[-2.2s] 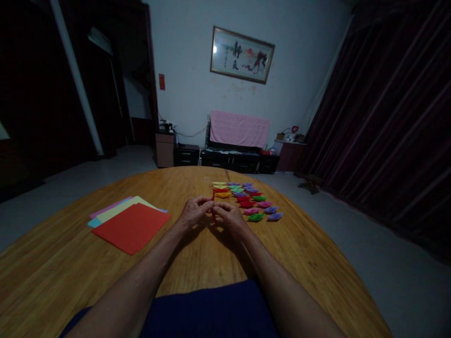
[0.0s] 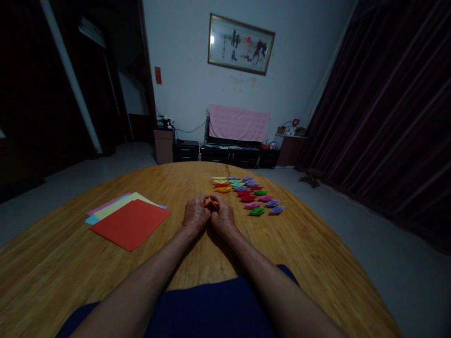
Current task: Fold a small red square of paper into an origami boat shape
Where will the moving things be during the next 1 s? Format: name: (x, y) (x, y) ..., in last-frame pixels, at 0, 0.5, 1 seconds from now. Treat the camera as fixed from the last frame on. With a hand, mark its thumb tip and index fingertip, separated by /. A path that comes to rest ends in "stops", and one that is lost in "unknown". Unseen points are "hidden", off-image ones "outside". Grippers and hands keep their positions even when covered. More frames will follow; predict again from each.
right hand: (215, 213)/(208, 197) (208, 205)/(209, 192) unknown

